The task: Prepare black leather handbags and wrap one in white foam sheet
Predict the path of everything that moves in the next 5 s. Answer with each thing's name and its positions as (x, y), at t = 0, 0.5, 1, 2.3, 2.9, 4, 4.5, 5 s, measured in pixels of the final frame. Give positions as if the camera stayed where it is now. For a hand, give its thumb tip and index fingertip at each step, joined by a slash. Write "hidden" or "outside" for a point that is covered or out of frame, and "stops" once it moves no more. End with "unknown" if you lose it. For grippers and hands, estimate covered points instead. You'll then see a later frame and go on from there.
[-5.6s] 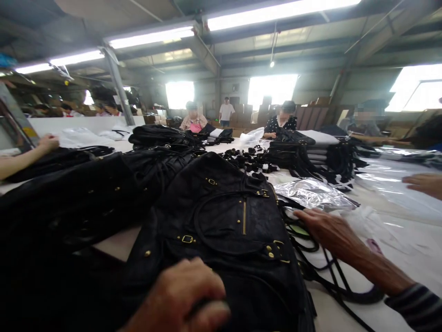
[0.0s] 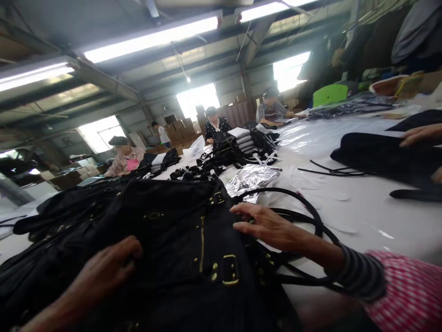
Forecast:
black leather handbag with gold buckles: (183, 258) (187, 245) (192, 238) (168, 306) outside (151, 325) (157, 306) (172, 277)
left hand: (125, 251)/(132, 247) (210, 172)/(198, 178) (216, 175)/(212, 179) (201, 277)/(196, 286) (189, 267)/(185, 277) unknown
right hand: (242, 226)/(236, 217) (223, 233)/(220, 223) (218, 234)/(213, 220) outside outside outside (270, 271)/(280, 276) (257, 267)/(262, 275)

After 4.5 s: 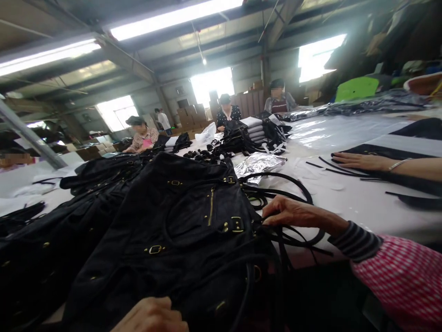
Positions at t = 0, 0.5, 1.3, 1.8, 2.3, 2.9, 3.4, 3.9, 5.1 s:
black leather handbag with gold buckles: (180, 235) (190, 218) (195, 212) (190, 222) (187, 228) (193, 221) (191, 225) (192, 225) (194, 212)
right hand: (262, 224)/(270, 231) (252, 220)/(255, 228) (234, 163)/(236, 163) (246, 148)/(246, 146) (230, 185)/(236, 189) (227, 186)/(226, 184) (209, 199)/(205, 191) unknown

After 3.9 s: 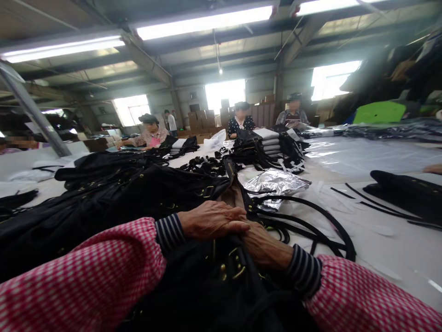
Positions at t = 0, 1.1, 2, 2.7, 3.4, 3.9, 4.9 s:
black leather handbag with gold buckles: (193, 263) (197, 237) hidden (208, 241) (205, 247) (206, 250) (200, 252)
left hand: (243, 230)/(249, 224) (209, 211)/(214, 209) unknown

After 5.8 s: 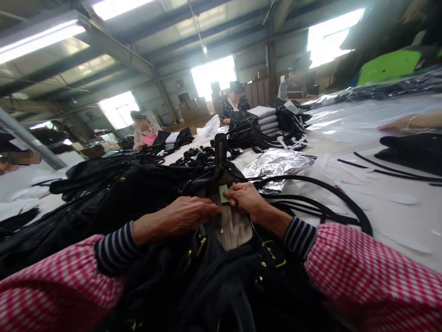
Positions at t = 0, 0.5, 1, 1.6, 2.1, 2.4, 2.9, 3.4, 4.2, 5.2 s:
black leather handbag with gold buckles: (197, 254) (197, 252) (198, 255) (196, 253) (196, 253) (193, 252) (193, 254) (193, 255) (191, 251) (198, 242)
left hand: (210, 218)/(222, 217) (209, 219)/(216, 225) (212, 218)/(220, 227) (203, 216)/(202, 224) (205, 216)/(207, 218) (206, 212)/(202, 221) (208, 217)/(207, 222) (216, 227)/(216, 229) (205, 224)/(213, 204) (215, 201)/(217, 207)
right hand: (225, 193)/(231, 200) (225, 200)/(230, 208) (225, 204)/(231, 209) (216, 211)/(218, 214) (220, 212)/(222, 208) (222, 211)/(221, 212) (230, 217)/(224, 221) (221, 234)/(220, 229) (212, 219)/(216, 216) (259, 150)/(263, 155)

